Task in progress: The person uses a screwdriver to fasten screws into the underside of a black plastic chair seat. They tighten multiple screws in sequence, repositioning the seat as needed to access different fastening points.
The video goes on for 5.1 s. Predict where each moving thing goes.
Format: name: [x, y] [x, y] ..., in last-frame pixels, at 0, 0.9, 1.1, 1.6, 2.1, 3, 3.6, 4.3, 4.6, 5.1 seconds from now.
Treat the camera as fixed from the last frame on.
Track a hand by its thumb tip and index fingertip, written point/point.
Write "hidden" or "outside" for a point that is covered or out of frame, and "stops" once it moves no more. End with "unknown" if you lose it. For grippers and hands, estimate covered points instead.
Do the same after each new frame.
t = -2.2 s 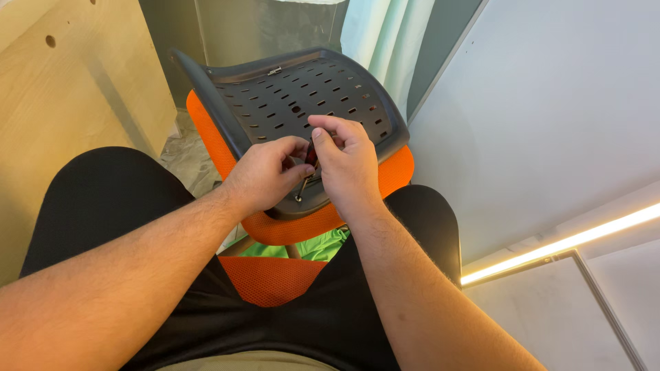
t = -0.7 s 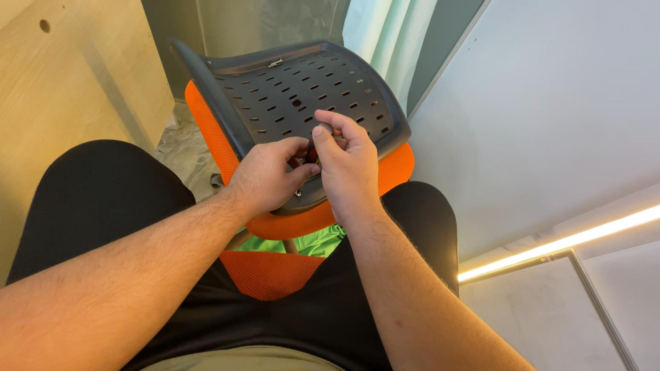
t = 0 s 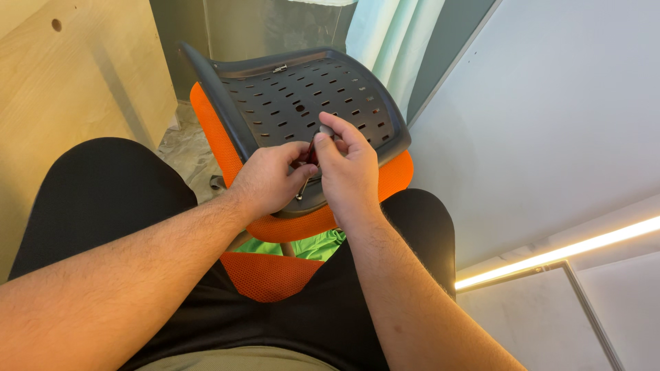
right hand: [321, 136]/[320, 120] [330, 134]/[323, 118] [331, 131]/[322, 120] [330, 131]/[322, 117] [329, 133]/[321, 120] [331, 136]/[323, 117] [335, 132]/[323, 118] [329, 136]/[329, 119] [329, 132]/[326, 117] [326, 138]/[323, 123]

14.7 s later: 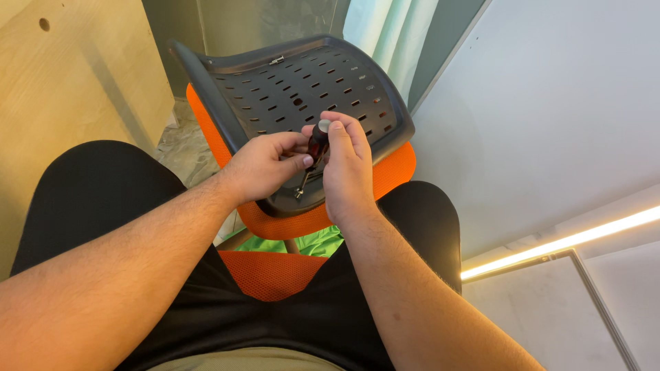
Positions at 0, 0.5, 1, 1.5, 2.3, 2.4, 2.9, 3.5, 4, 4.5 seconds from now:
red and black screwdriver: [315, 149] [310, 148] [313, 145] [308, 143] [284, 124] [283, 122] [275, 116] [268, 114] [289, 118] [327, 138]
left hand: [314, 160]/[321, 146] [311, 166]/[308, 153] [311, 164]/[307, 143] [309, 162]/[309, 138] [295, 143]/[291, 132] [295, 141]/[290, 132] [289, 135]/[285, 123] [281, 130]/[278, 118] [301, 139]/[296, 129] [277, 109]/[270, 98]
right hand: [337, 124]/[324, 117] [322, 122]/[316, 119] [302, 191]/[308, 181] [302, 196]/[304, 186] [316, 179]/[308, 169] [323, 177]/[312, 165] [326, 186]/[321, 171] [330, 170]/[331, 165] [320, 159]/[313, 137] [311, 156]/[314, 153]

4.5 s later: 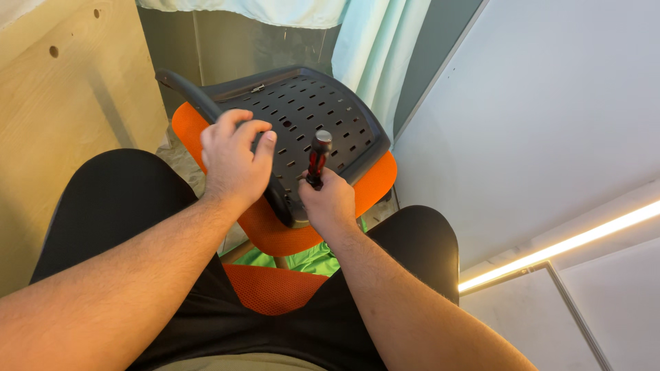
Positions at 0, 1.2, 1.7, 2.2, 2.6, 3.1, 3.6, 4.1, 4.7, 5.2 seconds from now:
red and black screwdriver: [317, 165] [303, 179] [314, 179] [326, 170] [313, 173] [348, 143] [324, 170] [341, 151] [353, 151] [370, 144]
black perforated plastic chair seat with orange cushion: [287, 124] [284, 128] [283, 129] [272, 132] [273, 134] [262, 136] [262, 140] [270, 135] [276, 136] [284, 131]
left hand: [269, 140]/[263, 130] [252, 168]/[232, 131] [255, 178]/[251, 142] [244, 163]/[236, 151] [238, 180]/[243, 159] [213, 166]/[208, 159] [199, 184]/[185, 200] [216, 189]/[170, 197] [233, 195]/[195, 203] [248, 185]/[193, 190]
right hand: [302, 181]/[305, 178] [298, 185]/[300, 162] [313, 183]/[317, 161] [325, 173]/[331, 152] [311, 177]/[318, 152] [344, 149]/[352, 142] [309, 166]/[326, 177] [323, 154]/[337, 162] [335, 152]/[348, 157] [353, 143]/[364, 147]

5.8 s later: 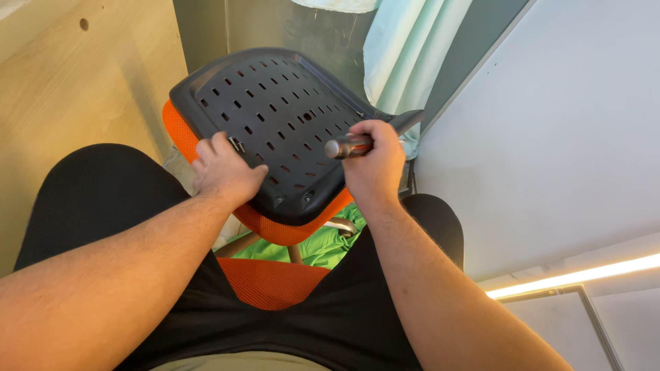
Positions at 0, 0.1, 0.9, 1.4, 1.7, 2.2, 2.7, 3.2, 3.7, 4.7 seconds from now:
red and black screwdriver: [356, 145] [333, 154] [335, 152] [374, 161] [365, 167] [364, 167] [342, 176] [316, 186] [317, 193] [324, 166]
long black screw: hidden hidden [291, 149] [284, 174] [282, 179] [282, 184] [285, 192] [288, 199] [280, 201] [280, 192]
left hand: [262, 171]/[217, 129] [283, 152]/[268, 110] [286, 150]/[291, 154] [272, 174]/[271, 179] [271, 177]/[270, 177] [274, 182]/[274, 183] [280, 188]/[282, 186] [286, 200]/[284, 196] [283, 198]/[277, 193] [281, 200]/[284, 192]
right hand: [345, 144]/[356, 131] [315, 158]/[323, 144] [311, 147]/[311, 152] [353, 150]/[381, 150] [343, 159]/[366, 161] [342, 165]/[369, 168] [324, 163]/[336, 151] [309, 176]/[316, 163] [307, 184]/[311, 168] [299, 168]/[319, 157]

